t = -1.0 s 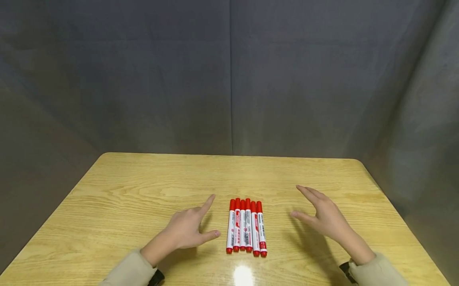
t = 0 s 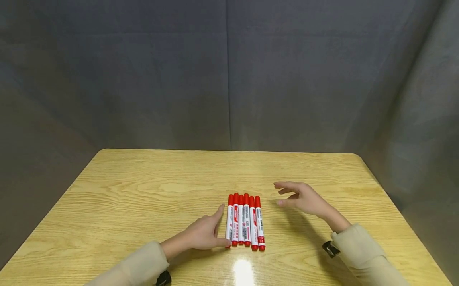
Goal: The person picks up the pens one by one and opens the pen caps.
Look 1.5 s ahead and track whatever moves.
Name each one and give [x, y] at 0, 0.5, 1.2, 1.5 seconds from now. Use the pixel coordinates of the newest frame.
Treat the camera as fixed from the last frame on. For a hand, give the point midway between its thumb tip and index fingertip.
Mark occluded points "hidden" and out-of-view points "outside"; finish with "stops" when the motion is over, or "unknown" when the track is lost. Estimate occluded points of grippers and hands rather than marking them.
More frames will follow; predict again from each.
red and white marker pen: [229, 224] [228, 221] [224, 214] [224, 213]
left hand: [228, 217] [228, 217] [225, 211] [226, 208]

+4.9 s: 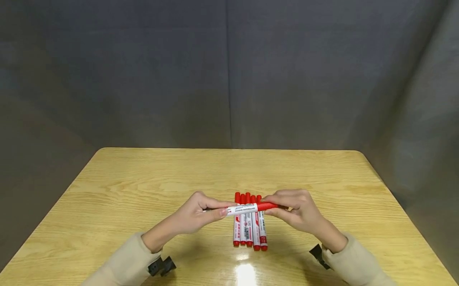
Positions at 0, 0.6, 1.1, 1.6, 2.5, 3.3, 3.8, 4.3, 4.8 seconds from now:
red and white marker pen: [234, 211] [234, 217] [236, 217] [236, 217] [195, 199] [173, 187] [148, 186] [130, 188] [114, 188]
red pen cap: [266, 206] [267, 212] [270, 214] [269, 215] [312, 196] [307, 194] [314, 185] [317, 188] [317, 191]
left hand: [233, 207] [237, 212] [237, 215] [236, 215] [197, 194] [177, 186] [154, 185] [137, 187] [123, 186]
right hand: [262, 205] [258, 212] [260, 214] [261, 213] [298, 193] [299, 195] [307, 186] [311, 183] [311, 184]

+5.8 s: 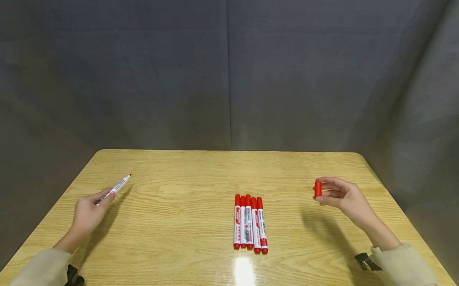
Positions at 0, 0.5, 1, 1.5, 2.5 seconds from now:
red and white marker pen: [113, 191] [115, 195] [118, 197] [119, 199] hidden

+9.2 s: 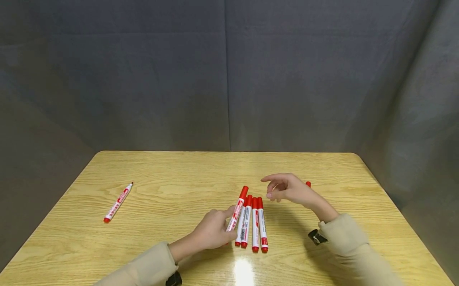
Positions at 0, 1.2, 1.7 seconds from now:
red pen cap: [244, 192] [258, 191] [265, 199]
left hand: [236, 214] [243, 207] [241, 211]
right hand: [263, 186] [255, 188] [258, 199]

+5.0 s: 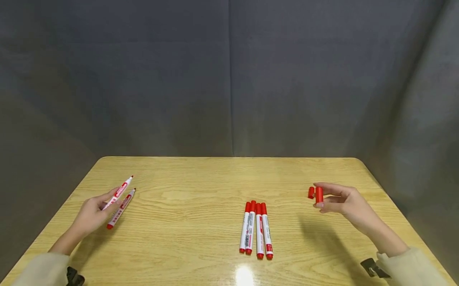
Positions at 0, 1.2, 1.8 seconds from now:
red and white marker pen: [118, 194] [124, 206] [133, 210]
red pen cap: [319, 195] [329, 189] [324, 186]
right hand: [310, 192] [321, 187] [319, 184]

